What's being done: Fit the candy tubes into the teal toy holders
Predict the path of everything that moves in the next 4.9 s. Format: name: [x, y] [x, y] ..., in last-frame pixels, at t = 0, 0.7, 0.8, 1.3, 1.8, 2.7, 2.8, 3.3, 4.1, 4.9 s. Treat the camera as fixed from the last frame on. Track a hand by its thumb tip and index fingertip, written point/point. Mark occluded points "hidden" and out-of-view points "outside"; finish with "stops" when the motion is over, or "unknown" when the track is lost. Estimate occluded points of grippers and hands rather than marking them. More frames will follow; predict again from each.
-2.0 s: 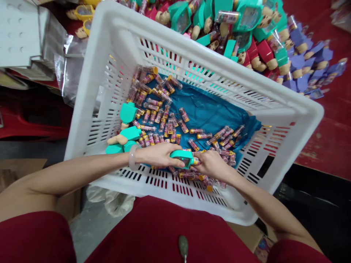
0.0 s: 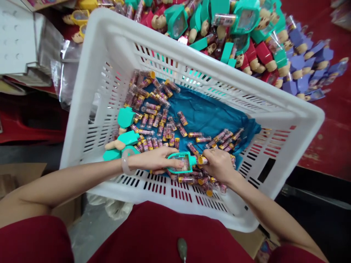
teal toy holder: [180, 162] [177, 173] [177, 173] [177, 171] [177, 157] [175, 154] [174, 150] [176, 152] [174, 149] [175, 155]
candy tube with yellow cap: [202, 160] [193, 173] [193, 174] [190, 175] [193, 162] [192, 160] [190, 156] [194, 156] [192, 153] [194, 158]
left hand: [185, 165]/[182, 167] [184, 174]/[174, 181] [184, 174]/[174, 182] [180, 181]/[175, 172] [178, 167]/[177, 159] [172, 158]/[179, 150] [174, 159]/[177, 147] [175, 158]/[179, 147] [175, 158]/[177, 145] [178, 164]/[180, 147]
right hand: [203, 156]/[205, 161] [195, 167]/[194, 171] [194, 168]/[194, 172] [188, 177]/[190, 178] [187, 167]/[185, 161] [188, 162]/[185, 160] [190, 162]/[186, 152] [197, 152]/[191, 155] [201, 152]/[204, 159] [198, 158]/[200, 162]

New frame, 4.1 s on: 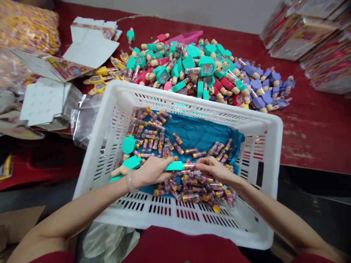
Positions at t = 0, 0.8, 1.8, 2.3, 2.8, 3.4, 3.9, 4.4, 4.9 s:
teal toy holder: [174, 167] [177, 171] [206, 63] stops
teal toy holder: [129, 145] [129, 145] [149, 150] [153, 152] [164, 152] [180, 152] [179, 160] [177, 164] [178, 160]
candy tube with yellow cap: hidden hidden hidden hidden [200, 151] [196, 156] [193, 161] [194, 164] [197, 161]
left hand: [175, 174]/[175, 162] [178, 179]/[178, 163] [161, 161]/[159, 157] [158, 150]/[158, 142] unknown
right hand: [196, 165]/[201, 171] [195, 171]/[198, 175] [206, 160]/[206, 156] [211, 150]/[209, 146] [200, 154]/[200, 150] [193, 160]/[189, 153] [192, 164]/[187, 157] [192, 166]/[188, 159] [194, 163]/[192, 161]

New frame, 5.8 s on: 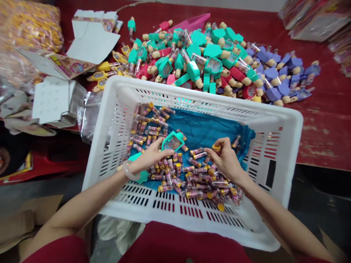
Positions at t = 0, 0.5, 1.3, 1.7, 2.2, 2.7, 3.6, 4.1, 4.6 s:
teal toy holder: [173, 142] [173, 138] [173, 140] [177, 156] [181, 168] [181, 180] [183, 172] [183, 168] [227, 58]
candy tube with yellow cap: [217, 148] [220, 146] [206, 154] [198, 159] [200, 170] [195, 179] [196, 174] [200, 172] [215, 49]
left hand: [175, 151]/[173, 144] [173, 148]/[169, 143] [173, 149]/[170, 143] [178, 166]/[176, 156] [183, 177]/[180, 167] [187, 182]/[182, 182] [180, 179]/[183, 169] [167, 166]/[174, 150] unknown
right hand: [207, 148]/[216, 146] [210, 143]/[220, 146] [208, 147]/[223, 150] [198, 166]/[195, 152] [194, 174]/[193, 171] [196, 173]/[195, 175] [193, 176]/[193, 174] [195, 182]/[203, 179] [221, 154]/[221, 150]

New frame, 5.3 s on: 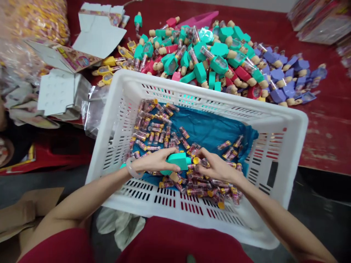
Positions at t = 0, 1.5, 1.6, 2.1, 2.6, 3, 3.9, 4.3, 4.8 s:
teal toy holder: [178, 161] [181, 177] [180, 177] [188, 174] [198, 192] [201, 192] [245, 61] [225, 42] [225, 42]
teal toy holder: [166, 172] [166, 172] [166, 172] [166, 172] [166, 172] [166, 172] [167, 169] [175, 172] [188, 178]
candy tube with yellow cap: [201, 161] [199, 185] [198, 184] [203, 177] [206, 183] [209, 187] hidden hidden hidden
candy tube with yellow cap: hidden hidden hidden hidden hidden hidden hidden [203, 157] [201, 174]
left hand: [181, 170]/[178, 161] [185, 188]/[184, 181] [185, 188]/[184, 181] [189, 184]/[190, 172] [202, 188]/[195, 192] [200, 200]/[198, 182] [180, 168]/[175, 158] [170, 175]/[167, 162] [195, 184]/[192, 175]
right hand: [200, 165]/[196, 157] [194, 188]/[193, 183] [194, 188]/[193, 184] [200, 182]/[198, 176] [210, 175]/[210, 178] [207, 195]/[209, 192] [229, 99]/[233, 92] [201, 160]/[202, 157] [199, 176]/[199, 176]

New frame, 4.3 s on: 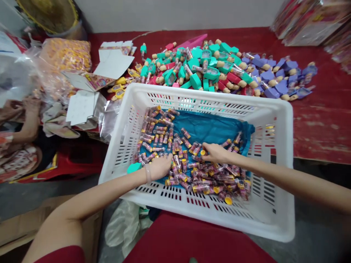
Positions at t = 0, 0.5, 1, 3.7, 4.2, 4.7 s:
teal toy holder: [178, 166] [188, 168] [190, 176] hidden hidden hidden
teal toy holder: [134, 168] [134, 168] [134, 168] [182, 156] [187, 166] [187, 170]
candy tube with yellow cap: [205, 153] [203, 166] hidden hidden hidden hidden
candy tube with yellow cap: hidden hidden hidden [196, 158] [196, 164] [197, 171]
left hand: [175, 170]/[171, 159] [195, 169]/[193, 165] [199, 173]/[194, 175] [183, 165]/[185, 155] [186, 171]/[182, 169] [184, 175]/[189, 166]
right hand: [203, 156]/[204, 153] [201, 169]/[201, 169] [205, 168]/[204, 170] [194, 161]/[194, 158] [197, 162]/[195, 164] [196, 176]/[195, 174]

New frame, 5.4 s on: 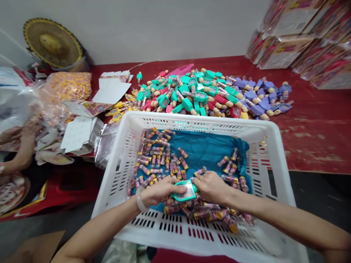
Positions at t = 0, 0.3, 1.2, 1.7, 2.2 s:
teal toy holder: [185, 191] [191, 194] [195, 84] hidden hidden
candy tube with yellow cap: [200, 194] [201, 194] [198, 98] hidden hidden
candy tube with yellow cap: hidden hidden [197, 178] [200, 174] [209, 154]
left hand: [188, 190]/[185, 195] [187, 200]/[189, 190] [155, 153]/[153, 146] [156, 158]/[149, 150] [176, 167]/[166, 157]
right hand: [199, 186]/[197, 186] [201, 201]/[201, 200] [200, 135]/[197, 125] [206, 173]/[202, 171] [206, 154]/[208, 151]

